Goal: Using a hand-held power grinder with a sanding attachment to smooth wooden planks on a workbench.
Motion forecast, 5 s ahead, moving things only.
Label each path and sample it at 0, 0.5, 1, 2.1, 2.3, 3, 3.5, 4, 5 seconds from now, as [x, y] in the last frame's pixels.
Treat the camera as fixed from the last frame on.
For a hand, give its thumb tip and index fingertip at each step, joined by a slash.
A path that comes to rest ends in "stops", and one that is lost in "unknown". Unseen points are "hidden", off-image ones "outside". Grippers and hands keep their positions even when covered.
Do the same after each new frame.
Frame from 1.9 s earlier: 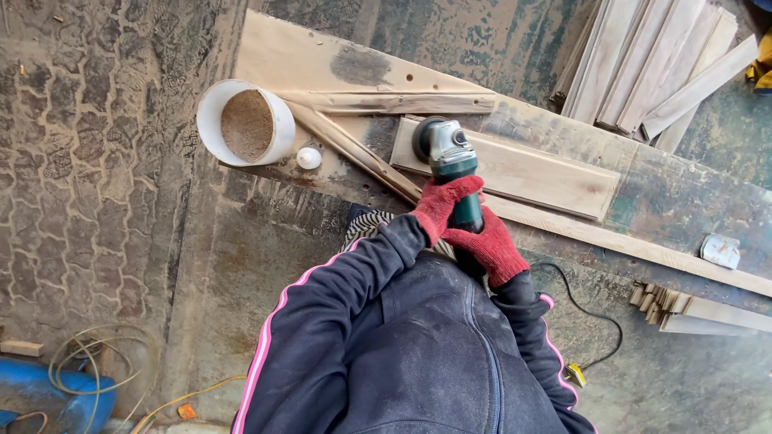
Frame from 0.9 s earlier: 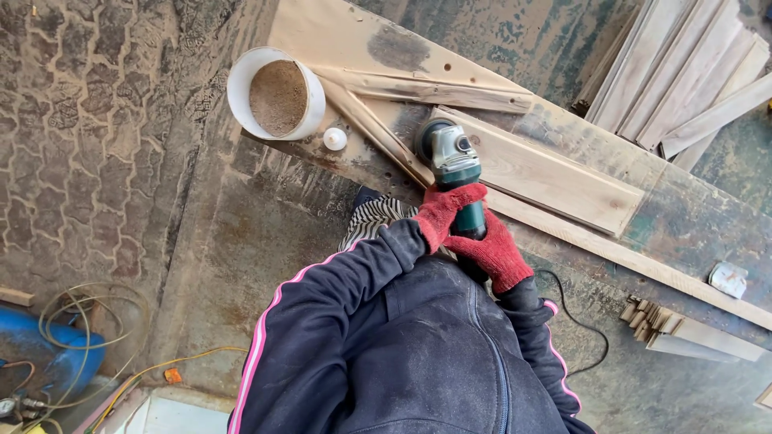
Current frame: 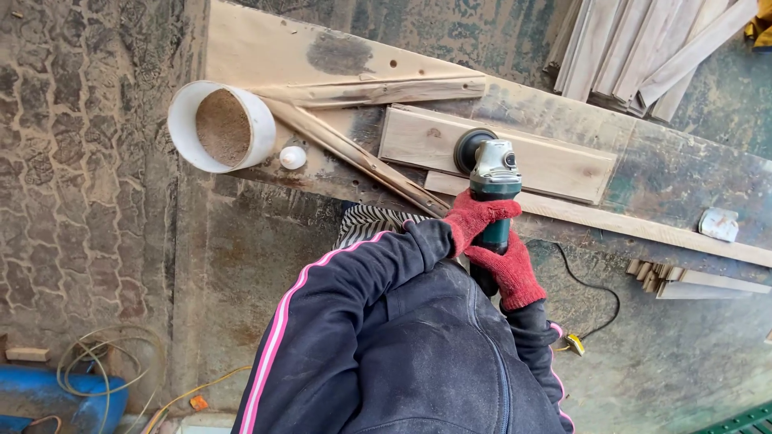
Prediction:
green angle grinder with sanding disc: [495, 197] [453, 167] [445, 155] [501, 184] [497, 185] [458, 178] [447, 173] [478, 179] [503, 189]
left hand: [517, 208]/[500, 197] [480, 171]/[464, 166] [472, 160]/[456, 157] [526, 195]/[508, 183] [519, 195]/[503, 183] [484, 187]/[468, 177] [472, 182]/[456, 174] [503, 190]/[487, 181] [528, 200]/[510, 189]
right hand: [460, 251]/[482, 239] [428, 228]/[450, 210] [421, 216]/[445, 200] [461, 230]/[483, 226] [453, 233]/[477, 227] [425, 235]/[448, 223] [421, 227]/[443, 214] [443, 231]/[465, 223] [466, 234]/[485, 232]

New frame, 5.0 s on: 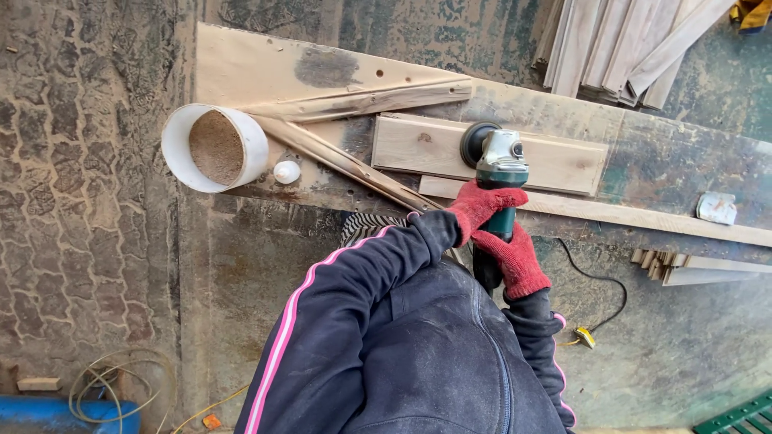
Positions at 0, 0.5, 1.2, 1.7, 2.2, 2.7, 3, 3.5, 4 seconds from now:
green angle grinder with sanding disc: [499, 188] [470, 186] [436, 175] [587, 237] [613, 414] [629, 414] [658, 385] [660, 343] [645, 341]
wide grooved wooden plank with knot: [489, 154] [489, 154] [489, 154] [489, 154] [507, 130] [613, 88] [569, 184] [503, 163] [498, 155]
left hand: [524, 197]/[507, 186] [496, 193]/[477, 184] [466, 184]/[450, 178] [588, 288]/[589, 239] [467, 156]/[478, 97] [601, 87]/[581, 72] [531, 183]/[529, 188] [488, 181]/[494, 194] [481, 157]/[474, 119]
right hand: [465, 236]/[484, 232] [444, 241]/[463, 231] [415, 233]/[437, 219] [550, 258]/[548, 244] [569, 400]/[589, 381] [584, 405]/[603, 383] [616, 388]/[629, 359] [617, 362]/[625, 330] [604, 354]/[615, 326]

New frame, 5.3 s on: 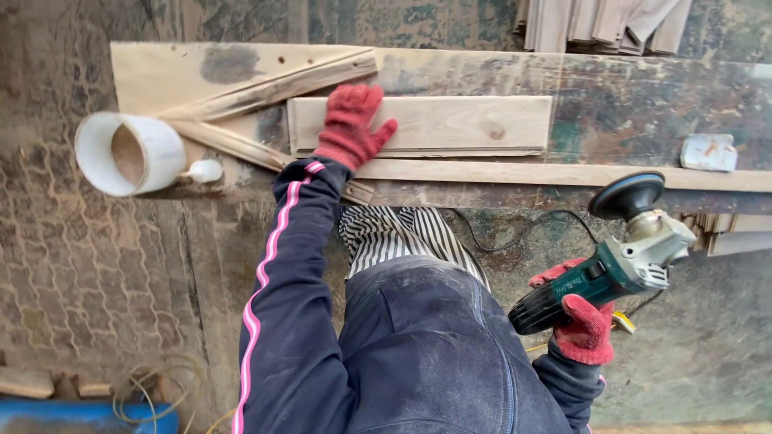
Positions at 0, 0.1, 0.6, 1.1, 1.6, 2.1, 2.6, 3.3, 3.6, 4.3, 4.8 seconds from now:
green angle grinder with sanding disc: [608, 269] [608, 273] [618, 263] [637, 270] [595, 229] [451, 189] [445, 179] [437, 180] [424, 174] [411, 176] [404, 174]
wide grooved wooden plank with knot: [421, 127] [418, 128] [439, 129] [435, 128] [446, 149] stops
left hand: [396, 126]/[380, 90] [398, 131]/[380, 95] [538, 122]/[540, 111] [556, 142]/[565, 135] [578, 252]/[579, 217] [475, 196]/[470, 185] [461, 180]/[461, 174] [452, 179]/[452, 173] [438, 173]/[440, 167] [424, 174]/[428, 169] [417, 172]/[422, 167]
right hand: [568, 304]/[574, 267] [568, 303]/[579, 269] [585, 297]/[586, 262] [597, 302]/[596, 268] [561, 260]/[572, 234] [429, 252]/[452, 232] [423, 236]/[451, 223] [412, 240]/[441, 224] [404, 238]/[431, 221] [395, 243]/[423, 224] [390, 241]/[417, 222]

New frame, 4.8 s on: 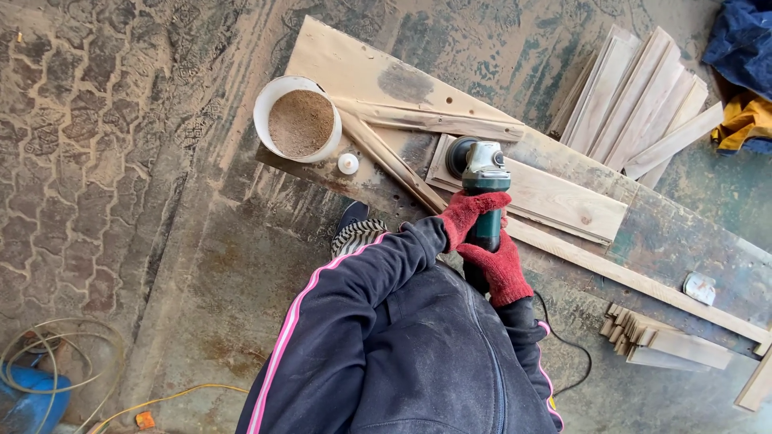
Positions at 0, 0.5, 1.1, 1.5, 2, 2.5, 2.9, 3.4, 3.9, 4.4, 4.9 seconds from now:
green angle grinder with sanding disc: [485, 194] [487, 197] [477, 202] [467, 197] [492, 201] [484, 198] [507, 204] [481, 202] [476, 205] [500, 214] [459, 210]
left hand: [503, 197]/[496, 194] [503, 201]/[496, 199] [495, 208]/[488, 201] [491, 202]/[481, 198] [514, 209]/[503, 206] [510, 203]/[499, 202] [527, 210]/[517, 211] [514, 207]/[498, 206] [511, 214]/[494, 208] [524, 225]/[509, 220] [491, 218]/[480, 209]
right hand: [451, 248]/[475, 241] [450, 250]/[475, 243] [444, 253]/[468, 242] [440, 251]/[464, 238] [456, 251]/[479, 244] [451, 249]/[474, 241] [469, 251]/[490, 246] [453, 258]/[474, 245] [450, 260]/[472, 245] [462, 260]/[483, 253] [439, 266]/[460, 246]

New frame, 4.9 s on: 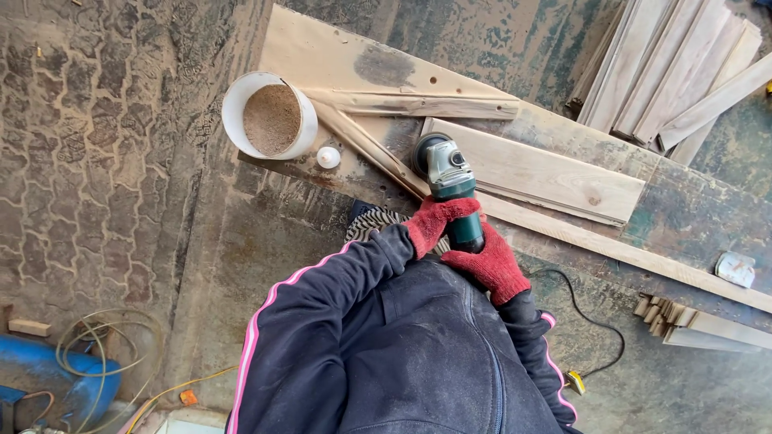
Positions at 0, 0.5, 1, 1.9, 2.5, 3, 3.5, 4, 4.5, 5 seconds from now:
green angle grinder with sanding disc: [456, 197] [464, 195] [496, 194] [525, 200] [521, 200] [473, 187] [527, 215] [498, 220] [520, 232] [495, 228]
left hand: [487, 205]/[479, 194] [497, 205]/[483, 196] [517, 204]/[506, 198] [550, 210]/[533, 202] [545, 209]/[530, 199] [502, 194]/[489, 186] [548, 225]/[537, 213] [418, 267]/[420, 271] [399, 256]/[394, 264] [399, 184]/[400, 184]
right hand: [437, 256]/[462, 233] [440, 256]/[465, 234] [458, 248]/[483, 238] [483, 247]/[504, 243] [482, 250]/[504, 245] [446, 243]/[469, 230] [491, 252]/[507, 252] [461, 259]/[487, 240] [478, 264]/[504, 251] [457, 269]/[486, 251]

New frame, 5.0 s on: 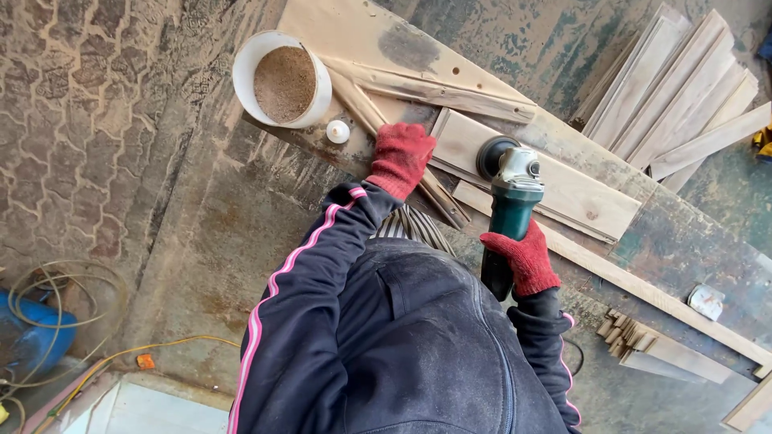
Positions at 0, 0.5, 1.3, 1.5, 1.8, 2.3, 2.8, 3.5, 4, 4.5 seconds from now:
green angle grinder with sanding disc: [514, 203] [497, 194] [491, 206] [531, 239] [515, 222] [492, 197] [468, 170] [456, 162] [504, 180] [501, 167]
left hand: [424, 149]/[424, 148] [389, 180]/[373, 171] [367, 216]/[363, 215] [386, 235]/[385, 224] [396, 247]/[397, 244] [401, 244]/[403, 239] [376, 166]/[370, 141] [398, 139]/[395, 120] [397, 139]/[402, 111] [392, 133]/[399, 107]
right hand: [471, 237]/[499, 226] [455, 233]/[482, 217] [475, 243]/[487, 216] [482, 256]/[484, 229] unknown

